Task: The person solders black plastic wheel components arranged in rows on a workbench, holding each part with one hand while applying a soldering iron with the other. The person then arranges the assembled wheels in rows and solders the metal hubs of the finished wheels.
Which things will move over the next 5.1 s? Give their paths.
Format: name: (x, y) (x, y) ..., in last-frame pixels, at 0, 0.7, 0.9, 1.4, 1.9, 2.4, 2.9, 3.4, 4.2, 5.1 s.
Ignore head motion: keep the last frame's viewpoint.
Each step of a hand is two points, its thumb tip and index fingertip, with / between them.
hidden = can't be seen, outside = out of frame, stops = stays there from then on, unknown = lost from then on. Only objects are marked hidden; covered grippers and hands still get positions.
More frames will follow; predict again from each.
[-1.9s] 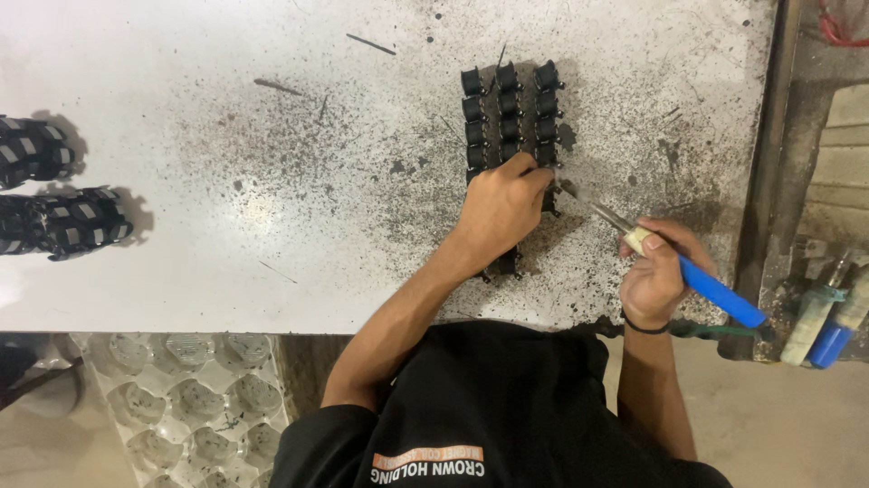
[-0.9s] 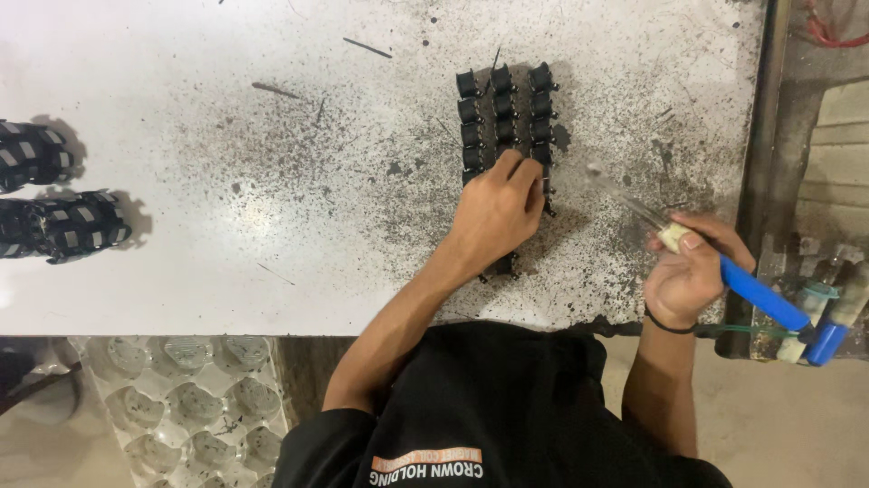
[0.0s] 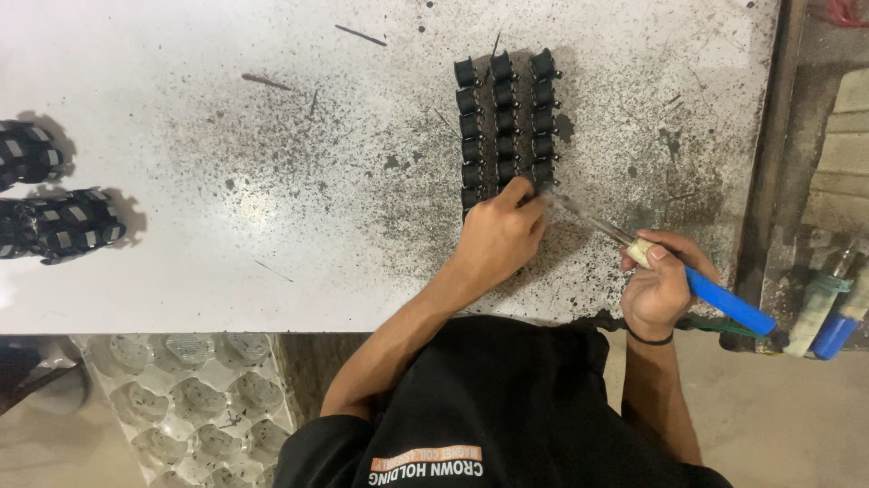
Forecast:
blue-handled soldering iron: (668, 267) (674, 272) (676, 272) (672, 275) (778, 301) outside outside outside hidden hidden
thin solder wire: (542, 195) (550, 197) (551, 198) (549, 198) (558, 195) hidden hidden hidden hidden (500, 367)
test probe with red leads: hidden hidden hidden hidden hidden hidden outside outside outside (858, 100)
left hand: (541, 219)/(550, 202) (539, 207)/(548, 196) (539, 206)/(549, 198) (536, 203)/(548, 191) (548, 199)/(549, 191) (396, 158)/(403, 150) (370, 103)/(369, 96) (362, 61)/(363, 56) (369, 150)/(369, 147) (494, 369)/(500, 364)
right hand: (663, 252)/(650, 240) (669, 256)/(661, 241) (671, 256)/(660, 240) (665, 258)/(654, 245) (767, 285)/(753, 267) outside outside outside outside outside

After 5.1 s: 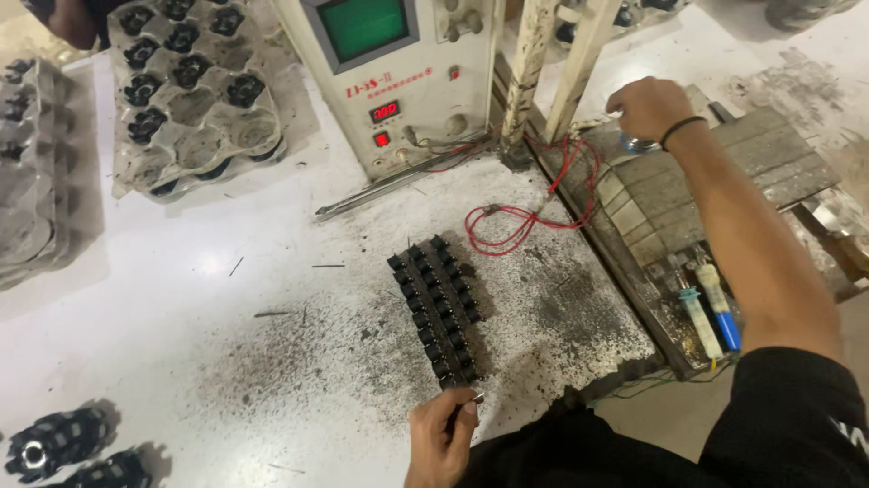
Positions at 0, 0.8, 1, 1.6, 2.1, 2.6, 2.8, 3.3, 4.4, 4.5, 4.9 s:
thin solder wire: (477, 397) (553, 378) (562, 368) outside hidden hidden hidden hidden hidden hidden hidden
test probe with red leads: (597, 136) (587, 149) (610, 162) (689, 352) (568, 307) (542, 291) (537, 299) (525, 312) (530, 301) (525, 299) (525, 291)
left hand: (472, 400)/(476, 396) (546, 380)/(550, 377) (559, 368)/(563, 359) (651, 480)/(659, 477) (404, 388)/(409, 381) (373, 376)/(374, 372) (370, 380)/(371, 376) (378, 382)/(379, 376) (385, 383)/(387, 378) (385, 382)/(387, 377) (393, 371)/(392, 365)
right hand: (620, 114)/(601, 107) (590, 149)/(579, 139) (619, 145)/(610, 142) (642, 250)/(644, 225) (575, 305)/(549, 301) (527, 297)/(524, 288) (523, 304)/(522, 295) (512, 321)/(506, 313) (516, 311)/(511, 305) (513, 307)/(508, 301) (512, 297)/(508, 295)

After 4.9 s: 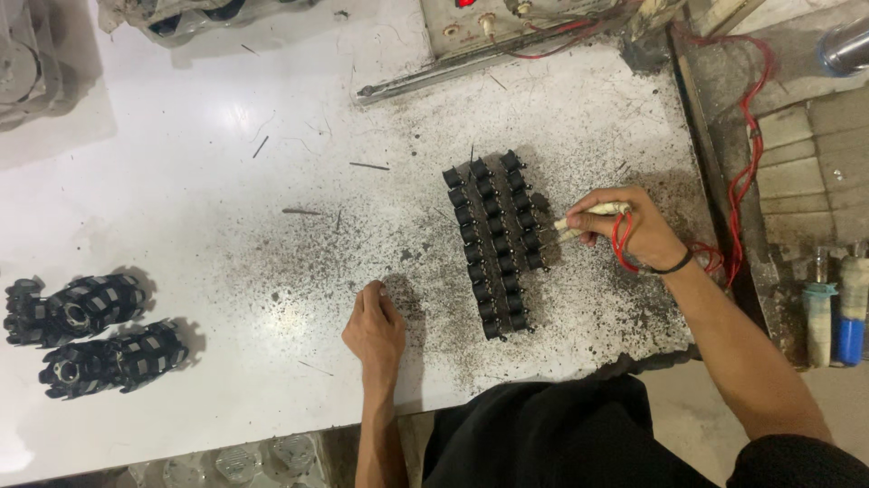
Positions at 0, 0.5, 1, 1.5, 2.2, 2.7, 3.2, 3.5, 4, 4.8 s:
test probe with red leads: (595, 214) (586, 206) (598, 204) (584, 194) (586, 158) (570, 158) (530, 167) (537, 184) (534, 197) (548, 236)
left hand: (380, 292)/(380, 284) (382, 301)/(384, 292) (391, 305)/(392, 298) (394, 300)/(396, 296) (395, 303)/(396, 298) (398, 302)/(399, 299) (394, 304)/(396, 299) (392, 305)/(394, 302) (393, 311)/(394, 307) (395, 314)/(396, 308)
right hand: (575, 223)/(569, 217) (570, 216)/(564, 208) (577, 214)/(572, 205) (569, 201)/(564, 193) (564, 169)/(562, 163) (554, 168)/(553, 163) (515, 176)/(514, 169) (522, 195)/(520, 186) (522, 208)/(518, 200) (535, 246)/(532, 235)

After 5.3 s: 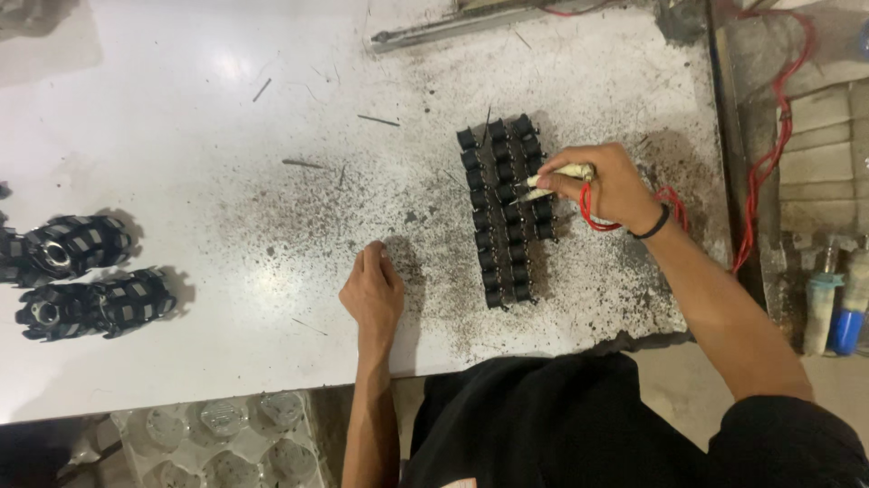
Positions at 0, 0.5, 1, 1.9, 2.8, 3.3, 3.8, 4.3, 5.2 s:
test probe with red leads: (559, 178) (560, 197) (567, 220) (576, 260) (580, 304) (575, 306) (537, 307) (531, 286) (526, 272)
left hand: (380, 253)/(381, 248) (380, 251)/(381, 246) (382, 251)/(385, 248) (388, 264)/(389, 258) (388, 275)/(389, 268) stops
right hand: (544, 188)/(544, 176) (541, 205)/(542, 194) (550, 229)/(550, 216) (560, 272)/(560, 255) (567, 316)/(562, 300) (558, 318)/(555, 302) (522, 322)/(520, 304) (519, 298)/(517, 285) (515, 284)/(514, 269)

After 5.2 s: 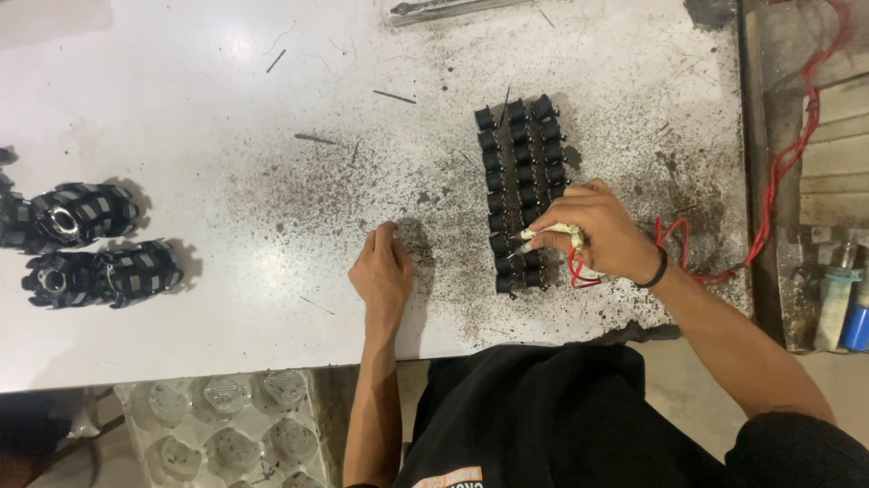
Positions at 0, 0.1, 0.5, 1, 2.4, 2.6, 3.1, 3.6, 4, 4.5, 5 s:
test probe with red leads: (551, 233) (561, 218) (552, 213) (552, 196) (548, 147) (565, 119) (541, 116) (542, 90) (550, 96) (806, 178) (781, 152)
left hand: (392, 238)/(394, 229) (392, 238)/(393, 230) (395, 234)/(397, 228) (394, 235)/(398, 232) (398, 231)/(400, 225) (399, 234)/(402, 228) (398, 229)/(401, 223) (399, 228)/(402, 221) (404, 234)/(407, 228) (405, 261)/(406, 252) (481, 339)/(478, 306)
right hand: (538, 247)/(538, 230) (540, 237)/(541, 221) (535, 227)/(537, 213) (533, 209)/(536, 195) (537, 165)/(536, 145) (549, 141)/(547, 118) (526, 136)/(528, 115) (524, 112)/(522, 91) (526, 122)/(525, 101) (768, 122)/(767, 99) (521, 315)/(506, 310)

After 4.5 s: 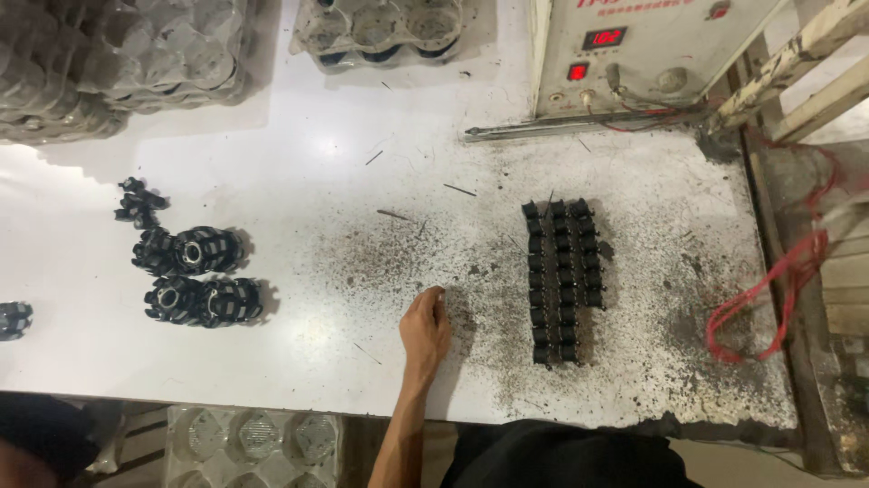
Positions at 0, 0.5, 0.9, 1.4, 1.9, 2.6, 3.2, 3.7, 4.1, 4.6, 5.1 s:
thin solder wire: hidden (507, 340) (396, 338) stops
test probe with red leads: (812, 244) (784, 220) (784, 220) (784, 220) (784, 220) (784, 220) (784, 220) (784, 220) (784, 220) (784, 220) hidden
bunch of black plastic bobbins: (534, 220) (534, 220) (534, 220) (554, 252) (527, 221) (401, 175) stops
bunch of black plastic bobbins: (536, 253) (536, 253) (536, 253) (536, 253) (536, 253) (536, 253) (426, 224) (369, 230) stops
bunch of black plastic bobbins: (540, 331) (540, 331) (540, 331) (540, 331) (540, 331) (557, 319) (566, 314) (372, 249) (336, 260) stops
bunch of black plastic bobbins: (559, 225) (559, 225) (559, 225) (559, 225) (559, 225) (559, 225) (559, 225) (569, 223) (531, 228) (378, 151) (378, 151)
left hand: (439, 296)/(441, 288) (502, 370)/(502, 338) (369, 423)/(363, 427) (381, 386)/(389, 379) (425, 353)/(372, 344) (557, 359)/(551, 313) (558, 341)/(560, 312) (370, 249)/(360, 235) (363, 255)/(336, 242) (561, 355)/(563, 304) (565, 332)/(566, 321)
right hand: (768, 195)/(766, 179) (543, 349)/(528, 343) (451, 289)/(448, 298) (557, 269)/(536, 275) (525, 236)/(513, 223) (450, 188)/(425, 194) (432, 237)/(412, 233) (543, 228)/(515, 243) (519, 243)/(500, 241) (410, 168)/(387, 172) (545, 277)/(534, 280)

